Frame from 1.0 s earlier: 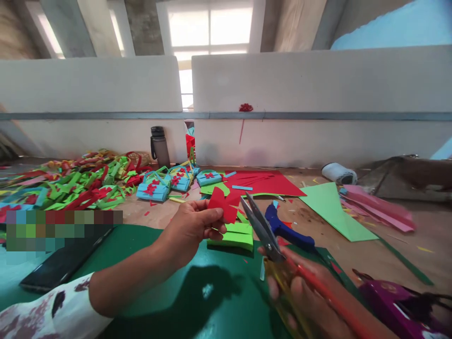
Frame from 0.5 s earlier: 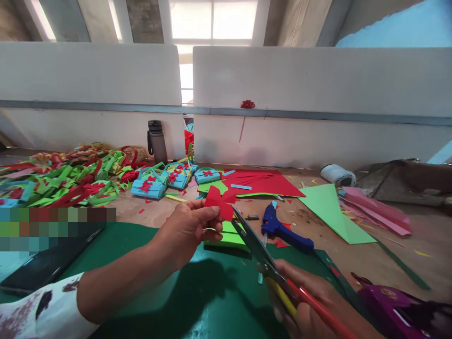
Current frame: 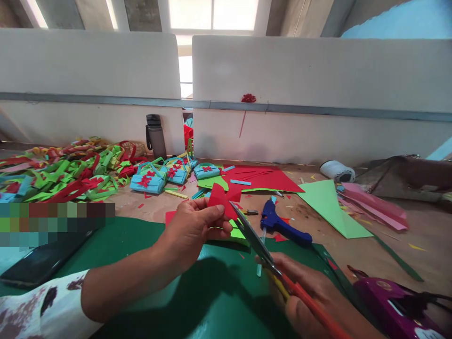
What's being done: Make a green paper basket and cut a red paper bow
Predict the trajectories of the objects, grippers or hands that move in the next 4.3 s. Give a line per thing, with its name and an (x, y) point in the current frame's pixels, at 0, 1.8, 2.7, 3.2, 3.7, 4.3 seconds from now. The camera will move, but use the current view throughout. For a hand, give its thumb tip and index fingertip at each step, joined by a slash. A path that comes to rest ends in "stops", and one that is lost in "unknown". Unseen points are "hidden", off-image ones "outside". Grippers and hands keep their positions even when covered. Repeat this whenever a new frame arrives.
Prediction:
scissors with red and yellow handles: (270, 265) hidden (270, 263) (270, 263) (274, 248) (280, 226)
red paper flower-shaped bow: (225, 201) (225, 203) (225, 203) (223, 204) (221, 197) (244, 236)
left hand: (228, 208)/(223, 210) (231, 207)/(228, 213) (228, 209)/(226, 215) (228, 206)/(226, 216) (225, 201)/(218, 207) (247, 240)/(247, 252)

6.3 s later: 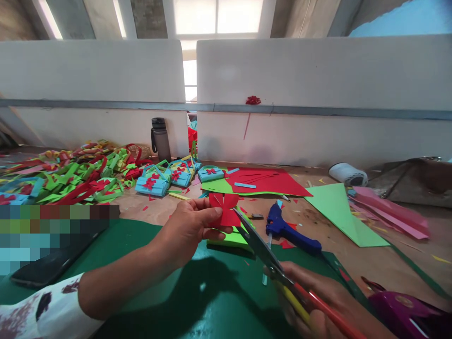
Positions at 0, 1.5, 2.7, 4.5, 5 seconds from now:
red paper flower-shaped bow: (224, 209) (224, 210) (224, 210) (218, 211) (221, 198)
left hand: (227, 210)/(223, 210) (229, 211)/(227, 213) (229, 211)/(225, 212) (218, 217)/(212, 217) (224, 207)/(214, 208)
right hand: (299, 304)/(264, 279) (277, 286)/(271, 288) unknown

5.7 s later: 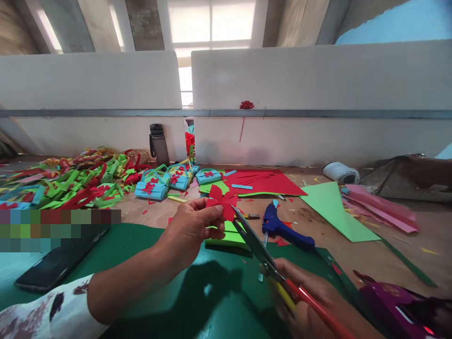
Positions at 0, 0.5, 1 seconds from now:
right hand: (281, 294)/(253, 280) (282, 297)/(261, 291) (272, 306)/(254, 279)

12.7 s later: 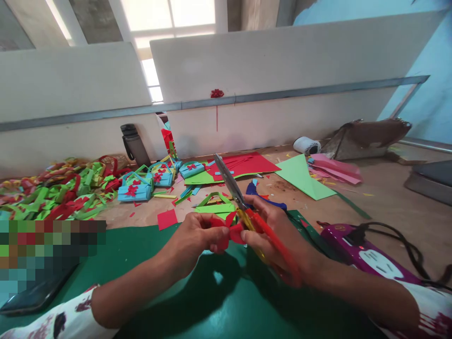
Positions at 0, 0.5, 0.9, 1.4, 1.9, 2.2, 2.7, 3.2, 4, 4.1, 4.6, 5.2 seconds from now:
scissors with red and yellow handles: (244, 208) (249, 217) (252, 225) (256, 234) (256, 234) (259, 219) (248, 197) (230, 180) (217, 182) (217, 182) (218, 187) (218, 187)
red paper flower-shaped bow: (227, 231) (211, 208) (200, 197) (205, 201) (205, 201) (209, 204) (211, 230) (208, 227) (217, 207) (217, 207) (218, 211) (223, 244)
left hand: (232, 231)/(228, 240) (216, 204)/(208, 206) (207, 193)/(194, 199) (210, 197)/(198, 203) (210, 198)/(201, 203) (211, 200)/(209, 202) (211, 230)/(206, 229) (211, 227)/(205, 233) (222, 208)/(214, 212) (222, 208)/(214, 213) (220, 215)/(214, 217) (207, 233)/(207, 245)

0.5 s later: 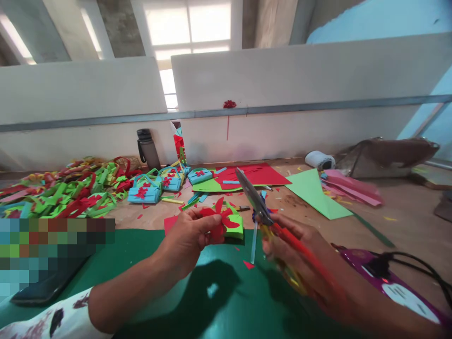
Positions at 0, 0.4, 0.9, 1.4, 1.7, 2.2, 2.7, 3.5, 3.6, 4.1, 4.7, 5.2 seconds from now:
scissors with red and yellow handles: (258, 233) (261, 241) (265, 251) (265, 250) (269, 235) (257, 211) (238, 190) (224, 191) (224, 191) (225, 196) stops
red paper flower-shaped bow: (220, 219) (210, 207) (214, 211) (215, 212) (217, 214) (218, 241) (215, 237) (225, 217) (225, 217) (226, 222) (230, 258) (227, 282)
left hand: (226, 216)/(217, 216) (217, 203)/(203, 209) (219, 208)/(208, 213) (219, 209)/(210, 213) (220, 210)/(217, 212) (218, 242)/(213, 240) (218, 239)/(211, 244) (230, 220)/(221, 223) (230, 220)/(222, 224) (228, 226)/(221, 228) (213, 245)/(213, 257) (219, 298)/(234, 299)

